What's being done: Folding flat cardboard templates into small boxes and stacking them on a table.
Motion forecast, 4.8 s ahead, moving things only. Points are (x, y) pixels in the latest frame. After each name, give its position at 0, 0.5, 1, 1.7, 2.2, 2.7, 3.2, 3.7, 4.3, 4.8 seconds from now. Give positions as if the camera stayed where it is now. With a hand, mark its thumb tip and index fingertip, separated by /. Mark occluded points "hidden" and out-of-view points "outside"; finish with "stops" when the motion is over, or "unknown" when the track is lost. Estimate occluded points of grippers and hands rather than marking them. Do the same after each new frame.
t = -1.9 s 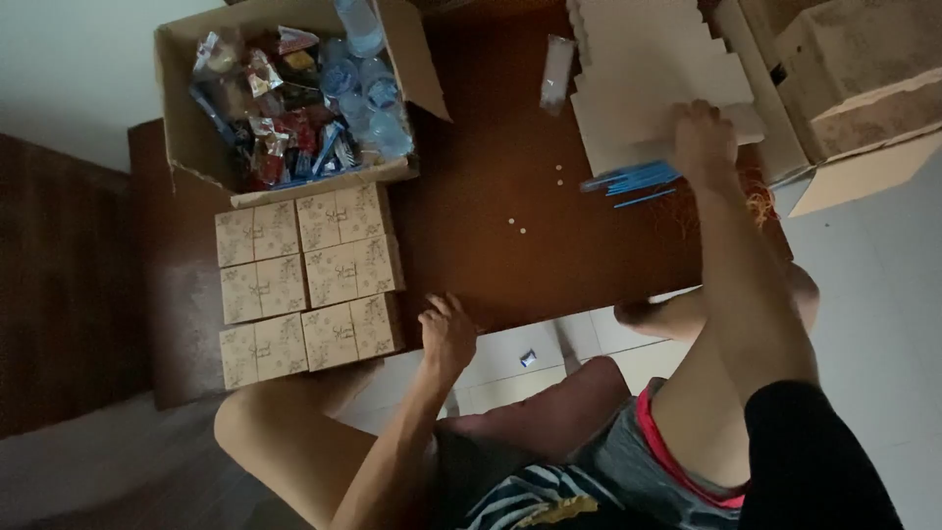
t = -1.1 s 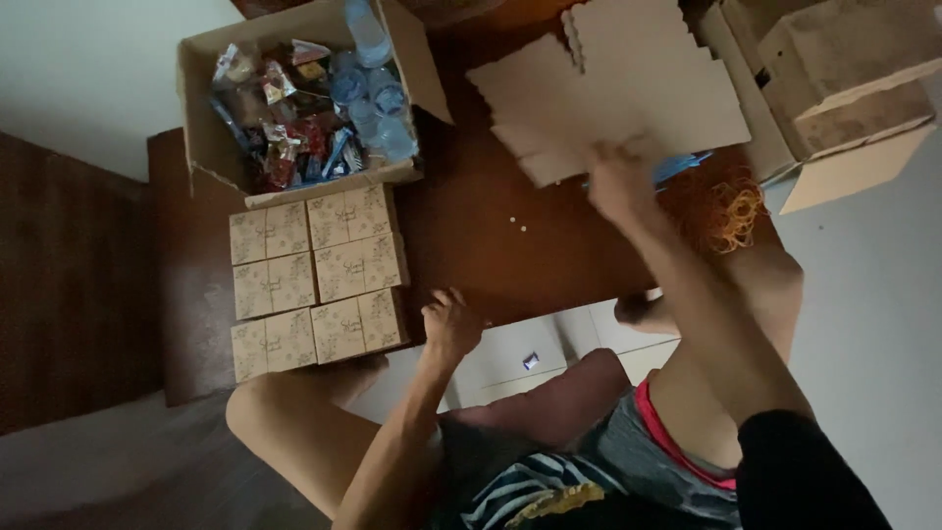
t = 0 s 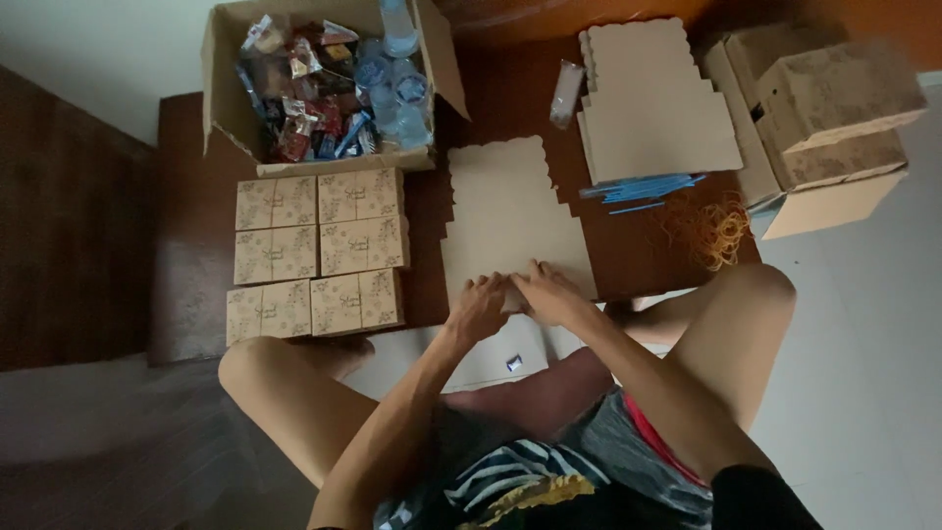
flat brown cardboard box template: (511, 224) (509, 212) (510, 221) (506, 250) (505, 249) (506, 246) (503, 245) (524, 228) stops
left hand: (508, 314)/(507, 282) (506, 300)/(502, 265) (497, 294)/(499, 275) (502, 310)/(494, 312) (486, 312)/(471, 308) (484, 304)/(470, 270) (545, 337)/(522, 277) (496, 292)/(472, 254) (492, 288)/(471, 253) (499, 295)/(491, 253)
right hand: (528, 309)/(513, 277) (521, 301)/(509, 263) (518, 286)/(520, 278) (526, 310)/(542, 314) (554, 305)/(567, 304) (555, 293)/(563, 239) (502, 304)/(513, 265) (521, 280)/(536, 247) (519, 286)/(533, 251) (549, 268)/(553, 235)

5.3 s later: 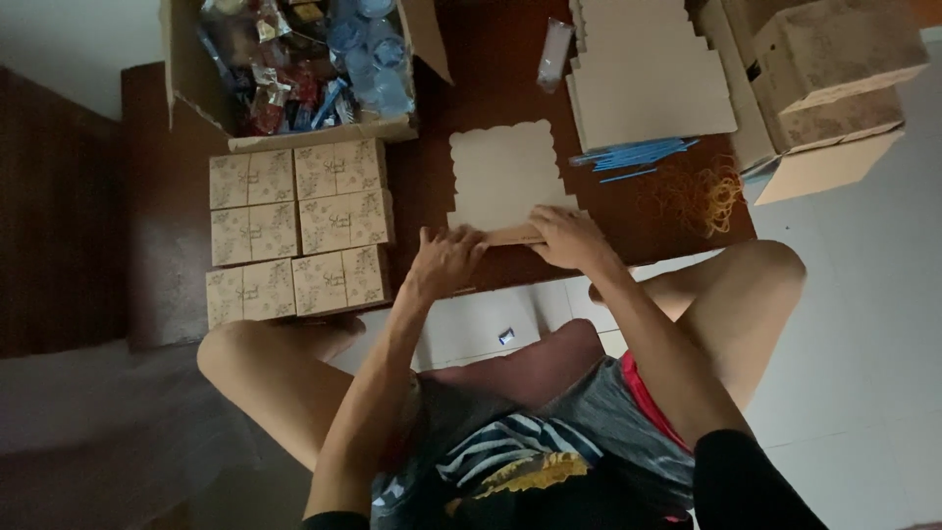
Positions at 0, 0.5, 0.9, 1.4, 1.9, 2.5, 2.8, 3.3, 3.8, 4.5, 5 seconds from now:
flat brown cardboard box template: (511, 203) (506, 234) (505, 233) (504, 233) (507, 230) (502, 229) (502, 225) (505, 225) (504, 221) (498, 202) (497, 206)
left hand: (486, 246)/(484, 238) (481, 278)/(484, 268) (470, 263)/(480, 252) (476, 270)/(478, 223) (495, 277)/(503, 236) (497, 268)/(495, 229) (511, 280)/(517, 230) (499, 269)/(496, 229) (479, 273)/(470, 218) (471, 258)/(473, 238) (490, 269)/(479, 243)
right hand: (530, 246)/(529, 218) (522, 270)/(534, 270) (522, 256)/(529, 265) (522, 251)/(527, 217) (492, 261)/(499, 227) (522, 244)/(533, 208) (509, 274)/(508, 227) (507, 263)/(531, 213) (553, 249)/(553, 210) (559, 253)/(559, 239) (555, 255)/(558, 241)

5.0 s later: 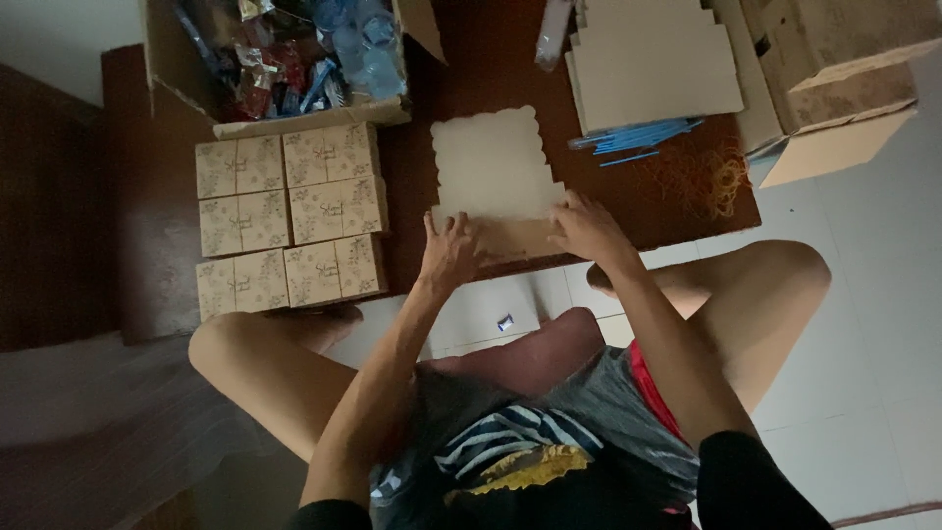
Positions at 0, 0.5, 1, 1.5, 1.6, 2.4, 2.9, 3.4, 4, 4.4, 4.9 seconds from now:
flat brown cardboard box template: (495, 191) (497, 196) (500, 203) (495, 199) (493, 204) (497, 197) (499, 205) (501, 211) (496, 207) (497, 206) (505, 207)
left hand: (488, 256)/(477, 229) (495, 265)/(487, 228) (487, 233)/(488, 214) (470, 187)/(464, 126) (465, 187)/(460, 125) (465, 182)/(466, 115) (473, 186)/(475, 145) (485, 205)/(444, 159) (483, 205)/(458, 143) (481, 207)/(461, 146) (477, 204)/(463, 128)
right hand: (554, 242)/(557, 226) (546, 234)/(541, 193) (535, 194)/(526, 174) (490, 152)/(503, 104) (496, 150)/(505, 103) (528, 152)/(501, 112) (528, 184)/(500, 140) (527, 183)/(513, 139) (541, 168)/(537, 132) (500, 167)/(488, 114) (528, 187)/(516, 113)

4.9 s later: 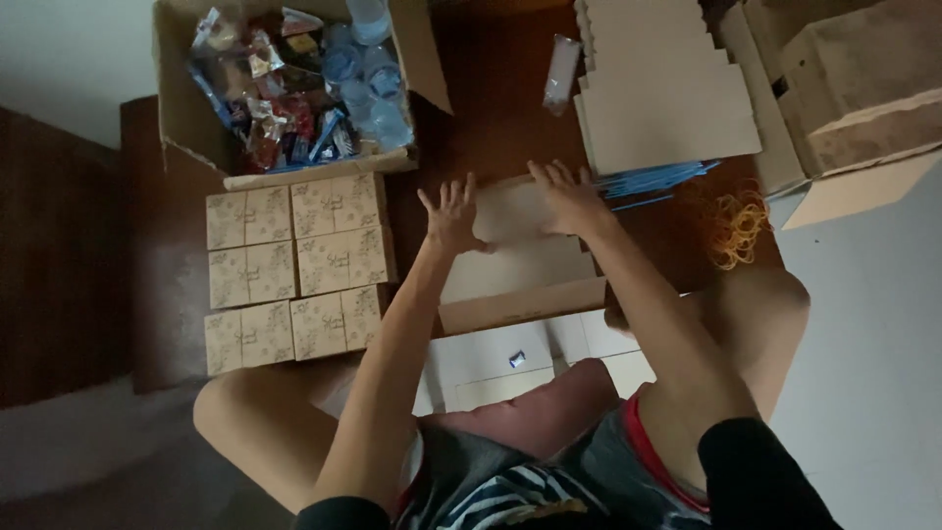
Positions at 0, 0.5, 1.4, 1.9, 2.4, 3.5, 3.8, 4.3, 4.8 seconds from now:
flat brown cardboard box template: (515, 255) (513, 266) (512, 277) (515, 279) (511, 279) (519, 275) (518, 276) (520, 276) (514, 256)
left hand: (487, 251)/(472, 176) (488, 253)/(475, 201) (493, 288)/(495, 279) (503, 300)/(502, 278) (496, 302)/(499, 263) (499, 305)/(462, 257) (515, 322)/(472, 260) (491, 310)/(454, 245) (487, 317)/(466, 260)
right hand: (539, 234)/(526, 162) (539, 222)/(530, 189) (525, 274)/(530, 258) (509, 296)/(486, 254) (524, 283)/(532, 233) (523, 273)/(539, 229) (526, 276)/(540, 237) (514, 340)/(514, 293) (518, 264)/(522, 220)

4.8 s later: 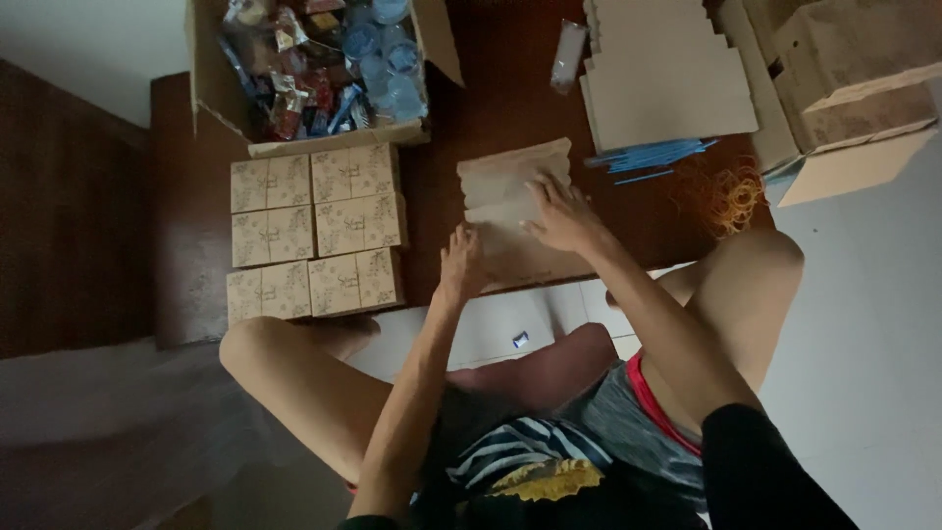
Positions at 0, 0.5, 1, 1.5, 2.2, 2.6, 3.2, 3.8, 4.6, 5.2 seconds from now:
flat brown cardboard box template: (521, 222) (524, 220) (513, 200) (510, 197) (512, 206) stops
left hand: (495, 283)/(475, 229) (533, 282)/(506, 240) (524, 283)/(509, 249) (519, 279)/(517, 247) (540, 288)/(527, 249) (535, 286)/(534, 263) stops
right hand: (526, 225)/(530, 185) (530, 239)/(535, 220) (536, 254)/(531, 222) (539, 249)/(539, 216) (567, 244)/(600, 218) (573, 230)/(610, 220) (549, 262)/(547, 249) (550, 300)/(562, 275) (552, 286)/(558, 249) (549, 317)/(564, 279)

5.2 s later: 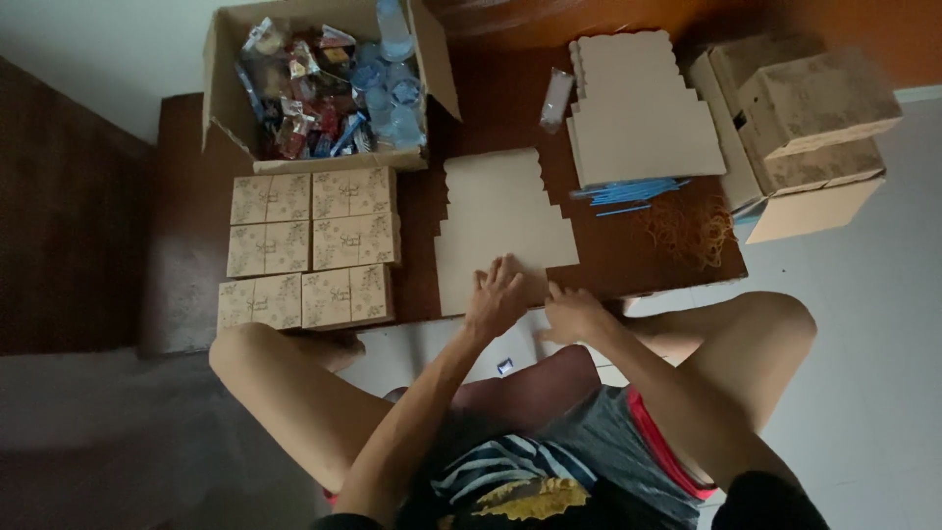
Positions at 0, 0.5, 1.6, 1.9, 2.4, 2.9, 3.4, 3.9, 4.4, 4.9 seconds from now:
right hand: (534, 336)/(549, 301) (551, 263)/(583, 250) (521, 292)/(533, 261) (518, 304)/(538, 273) (518, 296)/(535, 265) (526, 267)/(530, 240) (527, 270)/(530, 237) (528, 282)/(546, 268) (544, 222)/(557, 215) (531, 220)/(559, 202)

